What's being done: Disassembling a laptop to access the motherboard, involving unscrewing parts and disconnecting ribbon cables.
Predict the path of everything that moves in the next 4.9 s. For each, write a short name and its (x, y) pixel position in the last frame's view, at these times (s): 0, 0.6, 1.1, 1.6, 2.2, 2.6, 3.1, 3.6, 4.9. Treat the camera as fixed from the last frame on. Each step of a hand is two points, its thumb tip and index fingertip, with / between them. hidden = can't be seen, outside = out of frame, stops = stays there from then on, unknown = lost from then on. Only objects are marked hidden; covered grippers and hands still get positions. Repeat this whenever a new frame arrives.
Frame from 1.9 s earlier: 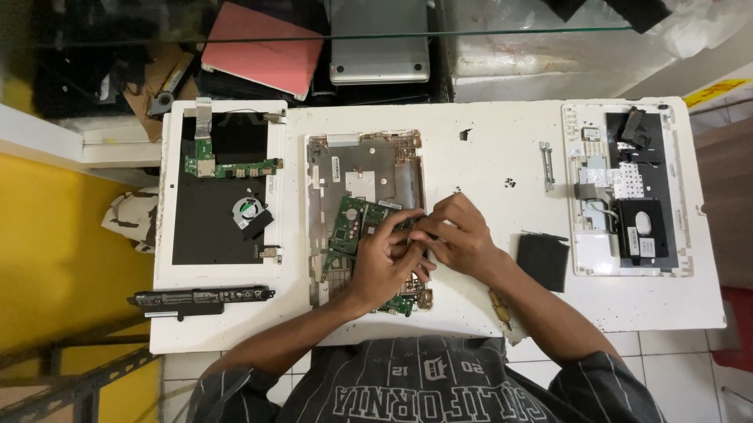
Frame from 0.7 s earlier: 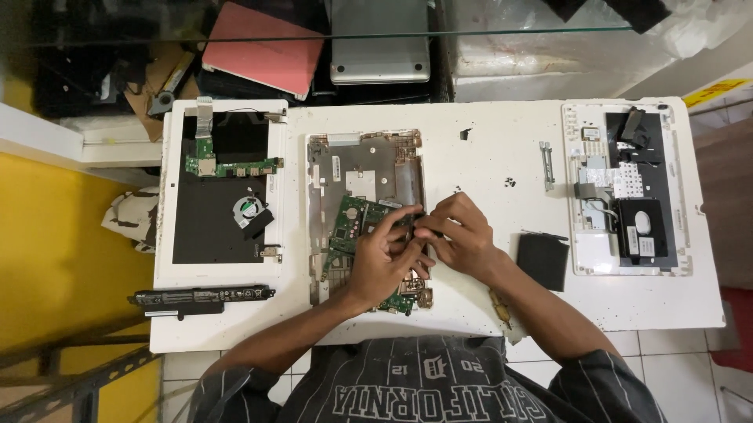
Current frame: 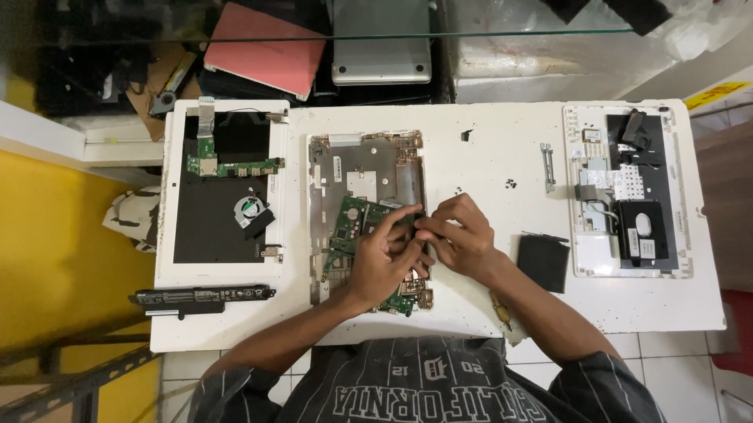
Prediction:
right hand: (419, 230)/(418, 227) (416, 239)/(413, 238) (415, 235)/(417, 234) (418, 231)/(419, 228) (419, 228)/(420, 226) (420, 225)/(421, 225) (415, 234)/(416, 236) (422, 226)/(423, 226) (421, 218)/(424, 213)

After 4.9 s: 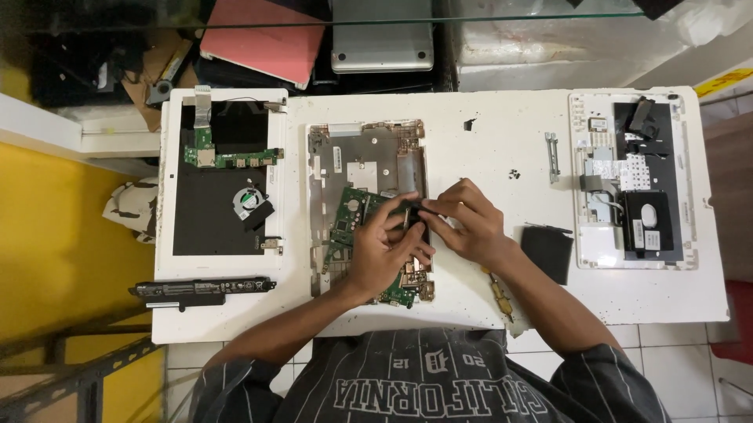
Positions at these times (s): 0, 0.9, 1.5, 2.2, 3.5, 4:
left hand: (419, 230)/(415, 193) (422, 234)/(418, 198) (417, 238)/(414, 197) (416, 237)/(412, 196) (414, 224)/(399, 202) (410, 226)/(398, 203)
right hand: (422, 210)/(425, 205) (421, 214)/(415, 209) stops

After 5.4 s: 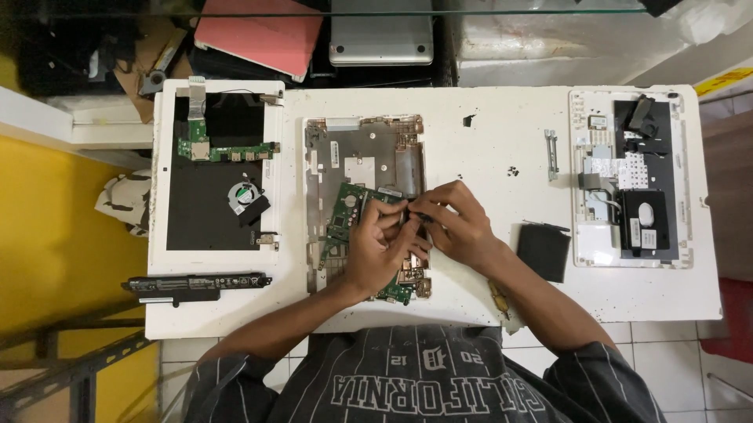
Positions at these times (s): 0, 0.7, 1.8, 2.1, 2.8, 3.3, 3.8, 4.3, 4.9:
thin black tweezers: hidden hidden (426, 211) (427, 220) (433, 213) (435, 218) (437, 211) (425, 224) (465, 190)
left hand: (418, 225)/(409, 216) (413, 225)/(406, 214) (418, 226)/(410, 215) (419, 232)/(413, 214) (424, 239)/(419, 205) (422, 237)/(421, 201) (422, 236)/(418, 199) (416, 236)/(414, 196) (423, 230)/(421, 189)
right hand: (421, 207)/(413, 209) (410, 214)/(406, 210) (412, 213)/(410, 212) (413, 223)/(412, 221) (418, 213)/(417, 214) (419, 221)/(417, 220) (422, 207)/(419, 204) (409, 224)/(407, 222) (454, 190)/(448, 185)

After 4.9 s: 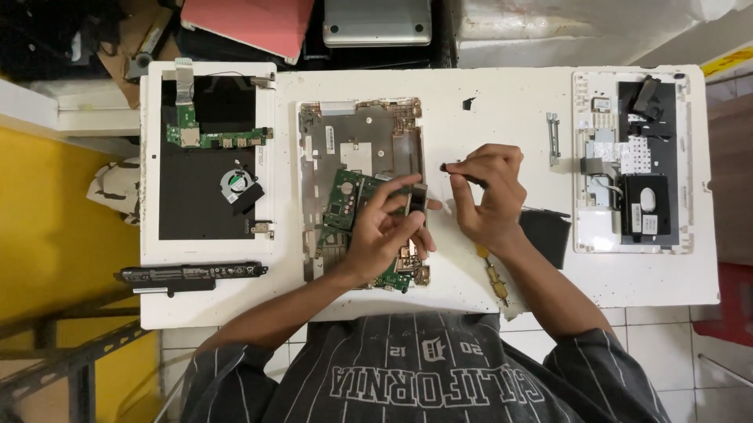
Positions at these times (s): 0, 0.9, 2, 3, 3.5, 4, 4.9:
small black and metal laptop component: (416, 201) (407, 199) (400, 193) stops
thin black tweezers: (466, 176) (438, 215) (435, 206) (429, 216) (425, 219) (434, 215) (429, 204)
left hand: (422, 218)/(420, 175) (406, 214)/(421, 186) (393, 198)/(411, 177) (391, 191)/(406, 177) (390, 189)/(406, 173) (394, 192)/(407, 177) (387, 190)/(404, 175)
right hand: (454, 176)/(448, 171) (419, 204)/(413, 204) (415, 198)/(415, 195) (408, 203)/(413, 208) (404, 210)/(413, 218) (414, 206)/(419, 210) (410, 203)/(408, 199)

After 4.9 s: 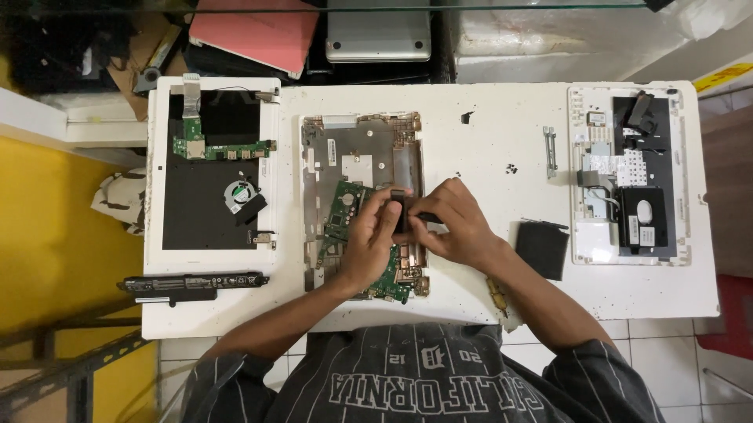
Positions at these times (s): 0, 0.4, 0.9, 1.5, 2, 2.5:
thin black tweezers: (428, 217) (427, 220) (428, 215) (431, 217) (419, 238) hidden
right hand: (410, 216)/(407, 212) (405, 216)/(407, 214) (406, 212)/(410, 210) (411, 210)/(413, 210) (395, 228)/(404, 233) (433, 198)/(428, 198)

